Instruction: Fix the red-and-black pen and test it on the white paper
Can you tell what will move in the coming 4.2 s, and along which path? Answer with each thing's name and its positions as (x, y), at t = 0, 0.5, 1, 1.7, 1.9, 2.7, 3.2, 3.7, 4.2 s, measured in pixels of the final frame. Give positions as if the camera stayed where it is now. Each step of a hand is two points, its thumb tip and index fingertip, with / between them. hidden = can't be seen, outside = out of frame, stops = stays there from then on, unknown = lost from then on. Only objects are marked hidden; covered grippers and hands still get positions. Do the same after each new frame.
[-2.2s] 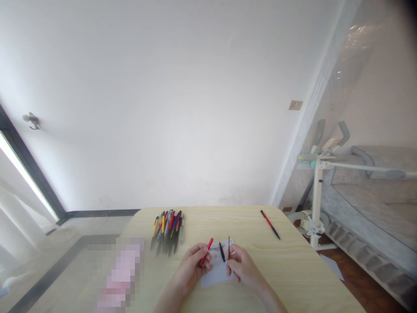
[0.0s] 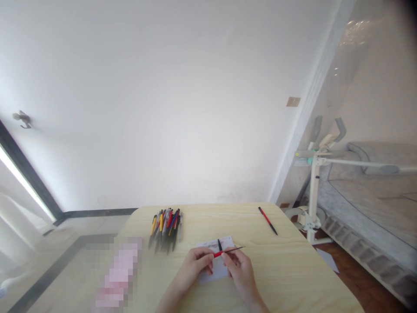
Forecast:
red pen barrel: (214, 256) (202, 248) (192, 242) (192, 244) (194, 243) (202, 242) stops
thin ink refill: (233, 250) (214, 231) (197, 219) (192, 221) (197, 220) (211, 228) (209, 230) stops
black pen grip section: (220, 247) (220, 247) (220, 247) (220, 247) (221, 248) (230, 247) (230, 251) stops
left hand: (215, 256)/(217, 261) (202, 244)/(205, 251) (192, 239)/(196, 239) (192, 242)/(193, 242) (194, 241)/(194, 243) (205, 244)/(206, 242) (204, 244)/(202, 244) (205, 245)/(203, 245) (206, 247)/(205, 247)
right hand: (223, 254)/(223, 255) (233, 250)/(230, 255) (235, 249)/(233, 255) (223, 251)/(222, 246) (223, 251)/(221, 251) (234, 251)/(230, 248) (240, 247)/(238, 245) (240, 248)/(237, 252) (239, 238)/(235, 234)

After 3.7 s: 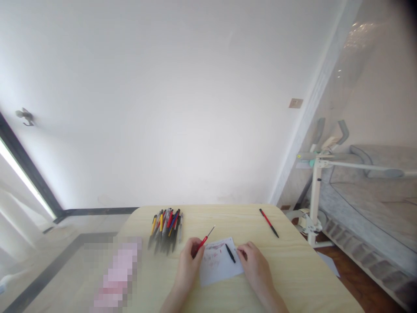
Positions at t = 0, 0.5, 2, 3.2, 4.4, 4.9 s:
red pen barrel: (202, 243) (202, 246) (206, 248) (208, 251) stops
thin ink refill: (210, 231) (213, 234) (219, 240) (222, 244) stops
left hand: (205, 247)/(203, 246) (206, 249)/(205, 249) (207, 251)/(210, 248) (208, 254)/(215, 250) stops
right hand: (240, 250)/(237, 254) (240, 240)/(236, 236) (243, 238)/(239, 233) (237, 238)/(237, 237) (231, 242)/(230, 241) (229, 245)/(228, 243)

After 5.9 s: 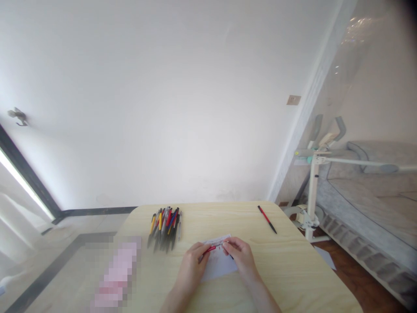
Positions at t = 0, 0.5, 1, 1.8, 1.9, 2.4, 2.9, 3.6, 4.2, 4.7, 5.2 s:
thin ink refill: (219, 246) (220, 243) (219, 239) (217, 235) (216, 235) (219, 238) (222, 240) (222, 241) (222, 241) (221, 241) (219, 244)
black pen grip section: (229, 253) (229, 253) (229, 253) (228, 247) (229, 243) (236, 234) (236, 235) (235, 235) (235, 235) (234, 236) (228, 239)
left hand: (210, 251)/(217, 250) (210, 252)/(216, 249) (207, 250)/(212, 246) (206, 248)/(210, 244) (206, 248)/(210, 244) (207, 250)/(212, 247) (208, 252)/(214, 248) stops
right hand: (224, 243)/(224, 244) (226, 242)/(226, 242) (230, 239)/(228, 238) (229, 246)/(227, 248) (229, 244)/(228, 244) (239, 233)/(238, 231) (239, 233)/(239, 233) (238, 234)/(239, 234) (238, 234)/(238, 234) (238, 234)/(238, 234) (232, 238)/(232, 237)

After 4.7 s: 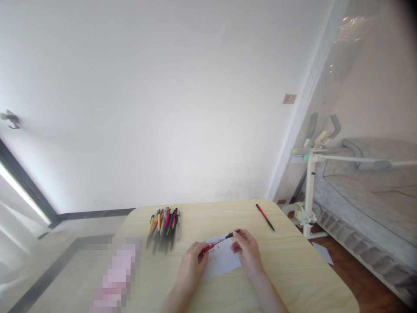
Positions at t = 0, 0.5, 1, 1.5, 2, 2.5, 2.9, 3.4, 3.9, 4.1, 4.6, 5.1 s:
red pen barrel: (207, 249) (206, 249) (207, 249) (207, 249) (207, 249) (207, 250) (207, 250) (207, 250) (207, 250) (208, 251) (207, 250) (201, 243)
black pen grip section: (232, 235) (226, 239) (225, 240) (223, 240) stops
left hand: (206, 252)/(213, 249) (206, 253)/(213, 249) (207, 252)/(214, 249) (207, 252)/(214, 248) (208, 252)/(214, 249) (208, 252)/(215, 249) (208, 252)/(215, 249) (208, 252)/(215, 248) (208, 252)/(215, 248) (210, 253)/(214, 246) (209, 249)/(208, 245) (201, 242)/(203, 241)
right hand: (235, 233)/(236, 233) (230, 237)/(230, 236) (229, 238)/(228, 237) (228, 239)/(226, 237) stops

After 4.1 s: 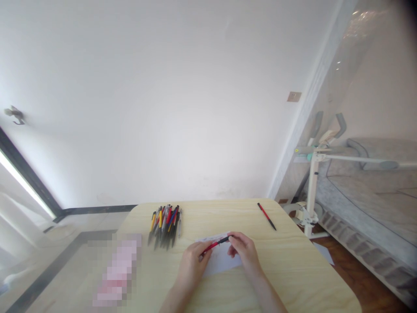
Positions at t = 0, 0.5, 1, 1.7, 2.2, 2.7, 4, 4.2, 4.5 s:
red pen barrel: (209, 248) (209, 247) (202, 240) stops
left hand: (211, 250)/(215, 244) (210, 247)/(209, 242) (203, 239)/(204, 238) (203, 238)/(207, 243) (202, 238)/(205, 251) (202, 238)/(205, 250) (203, 239)/(207, 247) stops
right hand: (231, 238)/(228, 236) (232, 237)/(229, 236) (230, 239)/(227, 238) (228, 241)/(226, 240) (227, 242)/(225, 242) (227, 241)/(226, 248) (223, 248)/(220, 243) stops

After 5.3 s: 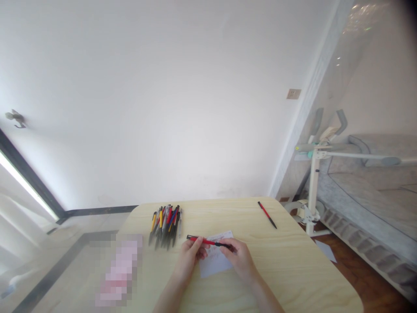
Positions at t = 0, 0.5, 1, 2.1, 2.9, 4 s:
black pen grip section: (223, 245) (223, 245) (222, 246) (219, 242) (218, 245) (216, 239)
left hand: (203, 238)/(208, 244) (203, 238)/(207, 246) (201, 237)/(206, 244) (200, 237)/(204, 244) (200, 236)/(203, 242) (197, 235)/(199, 238)
right hand: (221, 247)/(218, 243) (221, 247)/(218, 245) (221, 247)/(218, 246) (225, 244)/(221, 246) (223, 246)/(220, 252) (228, 251)/(224, 256)

